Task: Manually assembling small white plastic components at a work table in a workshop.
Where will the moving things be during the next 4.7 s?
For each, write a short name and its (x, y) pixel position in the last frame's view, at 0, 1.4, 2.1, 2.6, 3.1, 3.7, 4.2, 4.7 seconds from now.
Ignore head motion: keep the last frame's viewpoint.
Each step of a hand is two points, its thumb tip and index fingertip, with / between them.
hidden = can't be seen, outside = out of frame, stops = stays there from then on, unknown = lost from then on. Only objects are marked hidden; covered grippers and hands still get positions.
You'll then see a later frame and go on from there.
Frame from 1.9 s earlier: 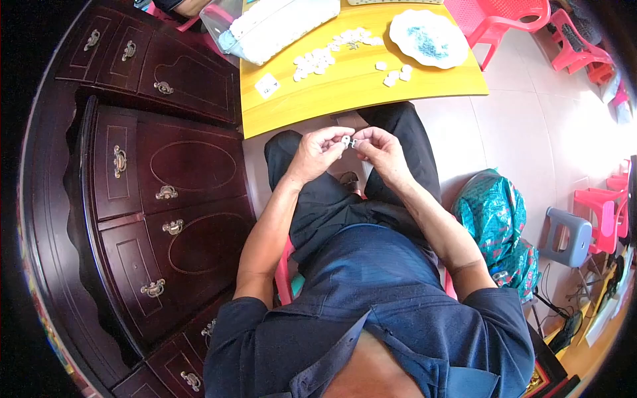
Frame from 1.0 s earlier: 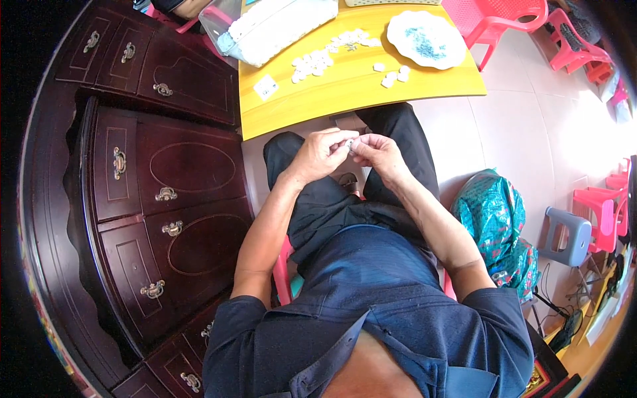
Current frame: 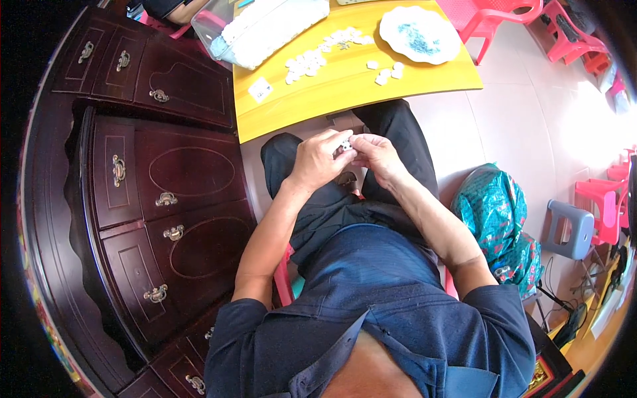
round white plastic housing: (345, 144) (344, 141) (347, 139) (347, 140) (346, 139) (348, 133) (344, 92) (374, 73)
left hand: (353, 154)/(350, 133) (350, 150)/(346, 134) (350, 145)/(349, 129) (350, 146)/(349, 132) (351, 145)/(350, 130) (350, 137)/(351, 126) (352, 89)/(348, 91) (337, 78)/(324, 60)

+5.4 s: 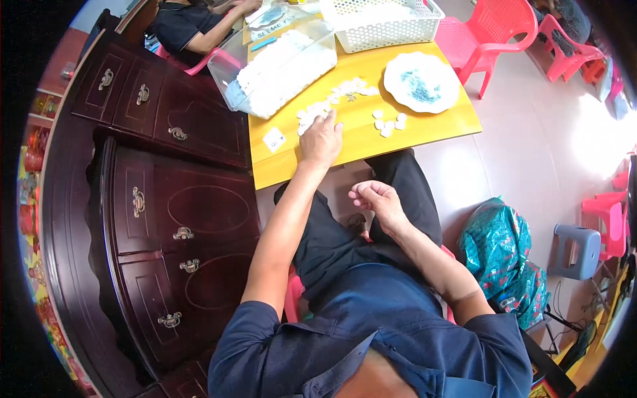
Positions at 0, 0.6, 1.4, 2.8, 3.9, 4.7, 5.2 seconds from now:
tiny metal pin: hidden hidden hidden (340, 174) (355, 190) (356, 190) (361, 185)
left hand: (341, 126)/(333, 111) (348, 166)/(343, 152) (323, 173)/(321, 175) (337, 175)/(340, 173) (352, 190)/(352, 180) (352, 189)/(353, 172) (316, 142)/(314, 126)
right hand: (360, 185)/(354, 190) (364, 150)/(363, 147) (341, 107)/(345, 104) (365, 188)/(361, 183) (362, 192)/(364, 187) (361, 192)/(371, 191) (365, 188)/(374, 187)

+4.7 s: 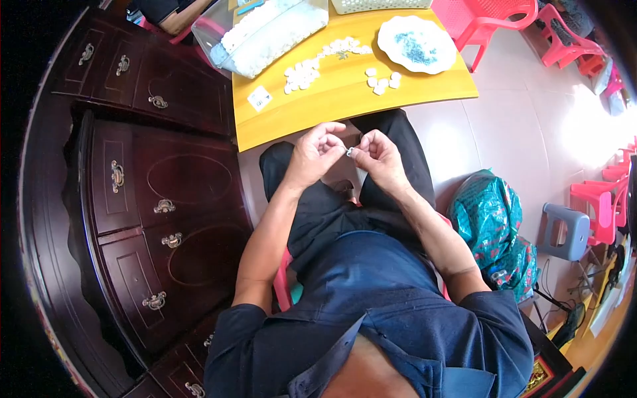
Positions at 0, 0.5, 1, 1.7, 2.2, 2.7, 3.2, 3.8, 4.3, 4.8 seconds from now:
round white plastic housing: (288, 90) (289, 89) (291, 89) (335, 130) (342, 147) (344, 146) (347, 151) (349, 153) (349, 149) (345, 154)
left hand: (342, 149)/(344, 131) (304, 101)/(302, 85) (311, 101)/(309, 90) (335, 134)/(337, 122) (341, 152)/(345, 138) (341, 151)/(346, 140) (344, 155)/(348, 143) (349, 157)/(352, 146) (354, 157)/(352, 136) (353, 160)/(350, 144)
right hand: (352, 152)/(362, 151) (357, 148)/(366, 147) (356, 149)/(363, 147) (356, 147)/(364, 144) (355, 149)/(360, 146) (354, 151)/(360, 147) (354, 152)/(360, 148) (353, 152)/(350, 150) (354, 147)/(350, 150) (354, 145)/(345, 153)

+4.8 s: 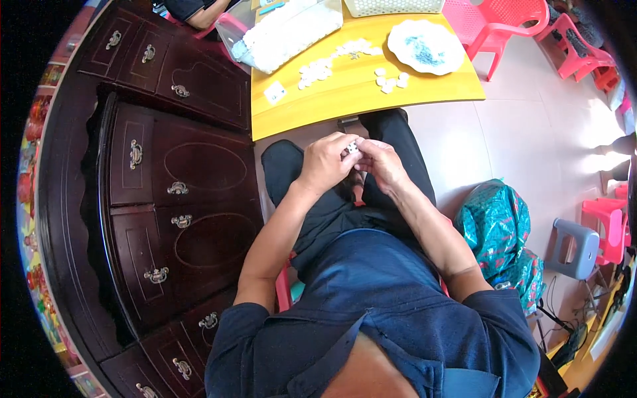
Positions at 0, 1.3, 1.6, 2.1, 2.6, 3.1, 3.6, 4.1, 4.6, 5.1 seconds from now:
round white plastic housing: (351, 147) (354, 141) (356, 141) (356, 142) (358, 137) (345, 107) (389, 78) stops
left hand: (358, 154)/(357, 138) (360, 148)/(360, 133) (361, 145)/(361, 132) (361, 142)/(361, 133) (361, 144)/(360, 131) (355, 107)/(351, 107) (359, 74)/(355, 63) (360, 74)/(358, 60) (360, 75)/(355, 66) (358, 75)/(353, 72)
right hand: (361, 140)/(352, 147) (362, 137)/(357, 146) (363, 138)/(358, 147) (363, 137)/(360, 148) (366, 134)/(357, 141) (379, 128)/(367, 134) (381, 133)/(368, 138) (380, 134)/(367, 140) (380, 136)/(369, 142) (381, 139)/(370, 146)

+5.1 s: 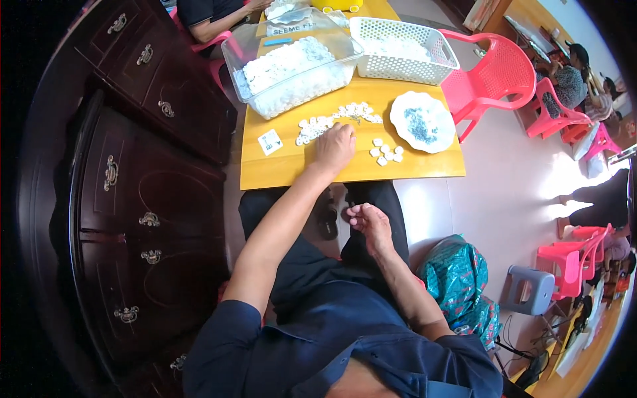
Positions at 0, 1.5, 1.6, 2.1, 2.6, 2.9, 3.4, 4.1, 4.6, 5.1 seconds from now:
left hand: (353, 137)/(349, 133) (343, 146)/(337, 145) (343, 147)/(338, 145) (336, 167)/(334, 166) (330, 174)/(332, 174) (324, 180)/(326, 180) (351, 171)/(349, 171) (330, 128)/(330, 133) (308, 160)/(310, 167) (310, 161)/(312, 169)
right hand: (367, 204)/(355, 210) (363, 191)/(351, 197) (362, 186)/(351, 192) (346, 168)/(340, 173) (340, 171)/(334, 179) (334, 177)/(332, 186) (359, 170)/(355, 177) (347, 132)/(345, 143) (345, 126)/(350, 125) (369, 125)/(370, 117)

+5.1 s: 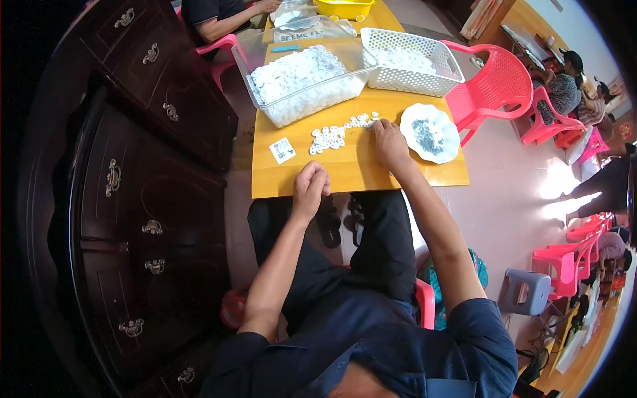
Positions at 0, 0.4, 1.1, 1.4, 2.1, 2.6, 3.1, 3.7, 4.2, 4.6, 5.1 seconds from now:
tiny metal pin: hidden hidden hidden (350, 188) (331, 211) (325, 215) (328, 217) (328, 217) (328, 217) (329, 219) (346, 224)
small white plastic insert: hidden hidden (371, 148) (371, 148) (371, 148) (371, 148) (371, 148) (371, 148) (374, 164) (376, 177) (356, 223)
left hand: (323, 171)/(324, 179) (324, 172)/(326, 179) (346, 177)/(346, 182) (349, 188)/(345, 189) (330, 211)/(329, 216) (322, 214)/(322, 218) (327, 218)/(325, 219) (326, 218)/(326, 219) (326, 219)/(325, 220) (327, 219)/(327, 221) (343, 223)/(344, 225)
right hand: (377, 136)/(377, 128) (381, 143)/(381, 142) (371, 169)/(367, 173) (358, 186)/(356, 190) (336, 211)/(336, 218) (329, 214)/(330, 221) (345, 155)/(350, 156) (376, 139)/(375, 138) (375, 144)/(374, 140) (378, 176)/(380, 175) (360, 218)/(356, 217)

